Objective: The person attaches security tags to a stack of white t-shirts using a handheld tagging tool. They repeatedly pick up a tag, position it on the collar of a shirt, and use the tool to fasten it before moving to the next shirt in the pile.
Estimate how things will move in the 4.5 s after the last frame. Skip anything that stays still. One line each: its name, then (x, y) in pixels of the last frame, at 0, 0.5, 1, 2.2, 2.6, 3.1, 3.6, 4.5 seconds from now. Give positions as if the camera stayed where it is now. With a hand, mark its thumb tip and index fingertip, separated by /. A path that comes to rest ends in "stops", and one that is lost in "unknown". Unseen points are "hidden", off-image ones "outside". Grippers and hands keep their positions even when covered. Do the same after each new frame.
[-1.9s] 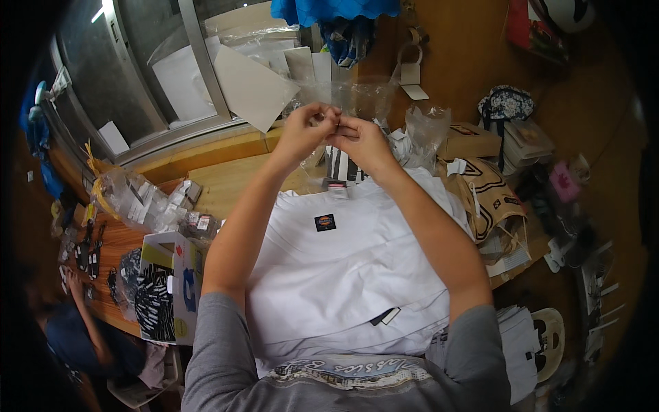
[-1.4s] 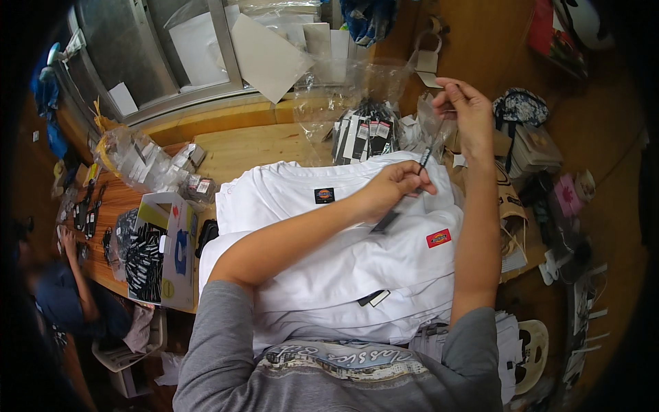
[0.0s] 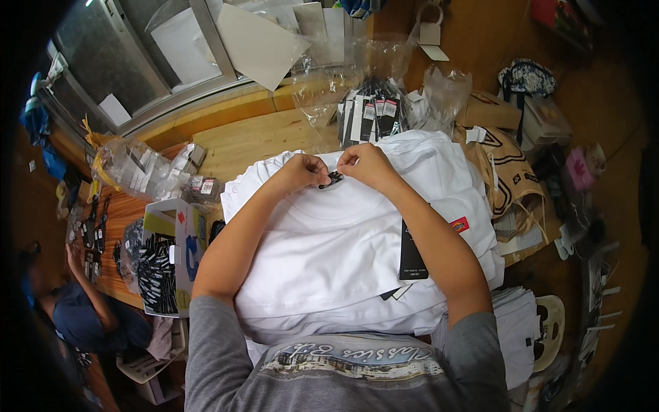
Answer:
black hang tag with string: (412, 254) (412, 257) (412, 261) (410, 239) (406, 240) stops
left hand: (329, 182)/(326, 179) (329, 182)/(325, 179) (330, 177)/(326, 175) (298, 163)/(295, 161) (315, 167)/(315, 161) (339, 198)/(342, 197) (347, 196)/(352, 181) (351, 201)/(353, 181)
right hand: (341, 170)/(343, 168) (343, 171)/(344, 170) (334, 186)/(334, 188) (363, 169)/(359, 170) (361, 203)/(362, 199) (367, 213)/(363, 205) (365, 202)/(359, 195) (362, 204)/(357, 197)

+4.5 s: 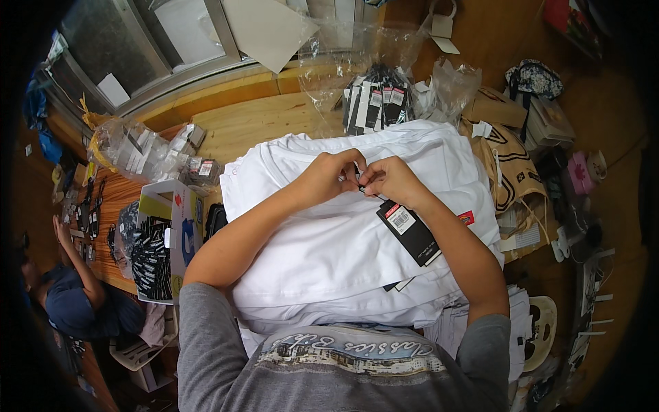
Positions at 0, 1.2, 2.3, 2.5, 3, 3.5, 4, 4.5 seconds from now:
black hang tag with string: (409, 233) (306, 166) (306, 166) (306, 166) (306, 166) (306, 166) (306, 166) hidden
stack of white t-shirts: (348, 237) (366, 228) (373, 228) (373, 231) (403, 233) (392, 237) (370, 240) (407, 243)
left hand: (356, 188)/(360, 167) (323, 165)/(327, 137) (440, 288)/(466, 242) (429, 242)/(439, 220) (395, 177)/(385, 143) (395, 261)/(386, 234) (369, 340)/(340, 358) (291, 321)/(262, 324)
right hand: (367, 191)/(362, 183) (459, 145)/(467, 142) (478, 176)/(453, 165) (479, 156)/(436, 168) (512, 256)/(464, 225) (452, 297)/(453, 280) (483, 277)/(478, 249) unknown

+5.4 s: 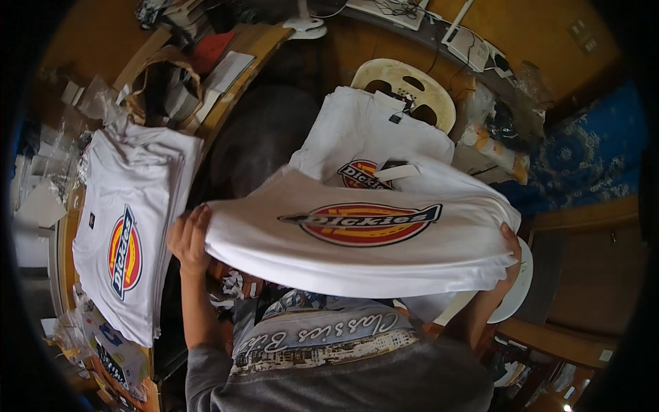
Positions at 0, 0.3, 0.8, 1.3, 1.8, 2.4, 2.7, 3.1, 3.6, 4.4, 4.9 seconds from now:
stack of white t-shirts: (360, 232) (394, 167) (369, 168) (358, 163) stops
bunch of black hang tags: hidden hidden hidden hidden hidden hidden hidden hidden (75, 344) (91, 344) (73, 340)
left hand: (210, 221)/(207, 204) (269, 83)/(279, 69) (292, 150)/(296, 144) (277, 276)/(275, 269) (167, 317)/(159, 313) (91, 360)/(86, 354) (101, 361)/(95, 351) (108, 340)/(107, 338) (85, 351)/(84, 353) (104, 349)/(96, 346) (91, 352)/(89, 349)
right hand: (502, 222)/(491, 209) (538, 183)/(525, 176) (437, 219)/(440, 212) (424, 164)/(423, 149) (208, 151)/(195, 149) (102, 191)/(92, 177) (113, 188)/(106, 181) (113, 189)/(107, 181) (88, 232)/(77, 231) (91, 336)/(86, 337) (73, 333)/(69, 333)

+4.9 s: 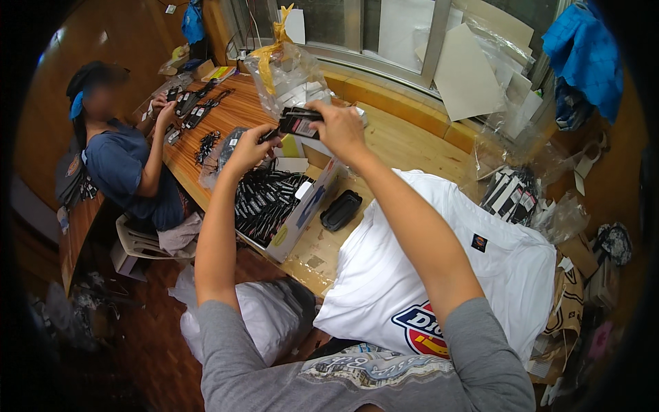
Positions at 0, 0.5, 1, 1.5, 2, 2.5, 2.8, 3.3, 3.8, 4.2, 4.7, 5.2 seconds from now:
bunch of black hang tags: (302, 123) (451, 121) (447, 173) stops
black hang tag with string: hidden hidden hidden (448, 155) (552, 235) (482, 328) (481, 329) (475, 330) (475, 329) (473, 328) (475, 328) (473, 310)
left hand: (277, 141)/(280, 135) (350, 104)/(353, 112) (390, 142)/(386, 141) (423, 117)/(420, 118) (536, 143)/(532, 142) (495, 248)/(499, 233) (489, 257)/(501, 237) (468, 238)/(469, 232) (464, 238)/(464, 231) (465, 238)/(466, 230) (462, 232)/(467, 227) (462, 206)/(461, 203)
right hand: (313, 123)/(311, 109) (452, 120)/(453, 102) (451, 166)/(451, 162) (454, 138)/(455, 130) (565, 189)/(556, 178) (501, 251)/(498, 243) (494, 253)/(488, 253) (494, 247)/(493, 248) (483, 241)/(483, 241) (474, 246)/(470, 246) (479, 239)/(474, 244) (485, 273)/(488, 266)

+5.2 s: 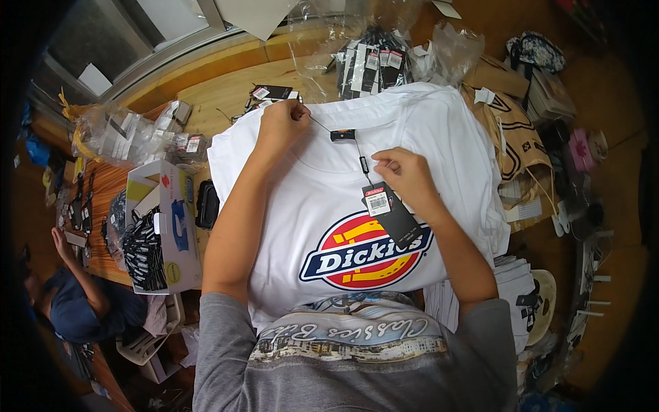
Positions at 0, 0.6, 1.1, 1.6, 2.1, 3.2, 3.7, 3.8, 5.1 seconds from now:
black hang tag with string: (390, 213) (388, 207) (385, 208) (383, 209) (381, 210) (378, 198) (378, 198) (378, 198) hidden
white t-shirt with large Dickies logo: (355, 201) (355, 201) (355, 201) (355, 201) (355, 201) (355, 201) (350, 201) (350, 201) (346, 252)
left hand: (305, 116)/(304, 113) (326, 168)/(329, 170) (356, 144)/(353, 140) (357, 142)/(348, 135) (356, 156)/(353, 143) (335, 101)/(330, 86) (185, 153)/(180, 152) (174, 158)/(170, 157) (248, 69)/(248, 70)
right hand: (379, 166)/(378, 155) (381, 162)/(373, 155) (370, 164)/(364, 160) (367, 164)/(361, 160) (364, 166)/(361, 162) (413, 116)/(409, 104) (475, 99)/(476, 92) (483, 100)/(484, 91) (340, 235)/(316, 207)

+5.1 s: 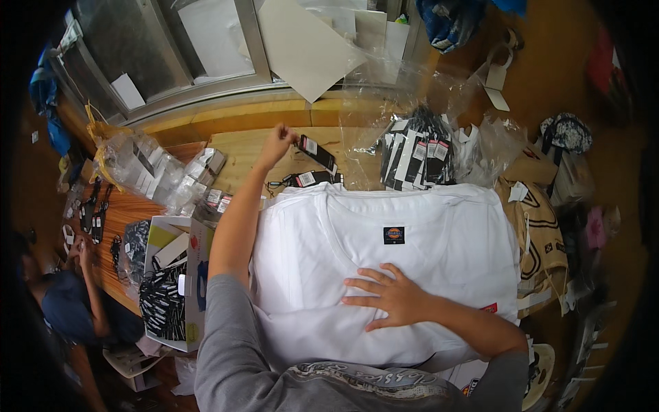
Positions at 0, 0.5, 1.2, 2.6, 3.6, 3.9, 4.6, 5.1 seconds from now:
black hang tag with string: (317, 152) (384, 222) (477, 238) (474, 241) (479, 241) (475, 242) (467, 229) (461, 230)
left hand: (293, 131)/(293, 131) (385, 147)/(383, 147) (383, 214)/(387, 209) (381, 225)/(379, 224) (355, 190)/(351, 192) (367, 183)/(369, 183) (400, 234)/(405, 225) (395, 238)/(402, 229)
right hand: (367, 327)/(349, 300) (382, 192)/(371, 136) (393, 222)/(390, 205) (393, 232)/(390, 236) (429, 219)/(429, 212) (413, 237)/(416, 227) (414, 242)/(413, 230) (410, 245)/(408, 237)

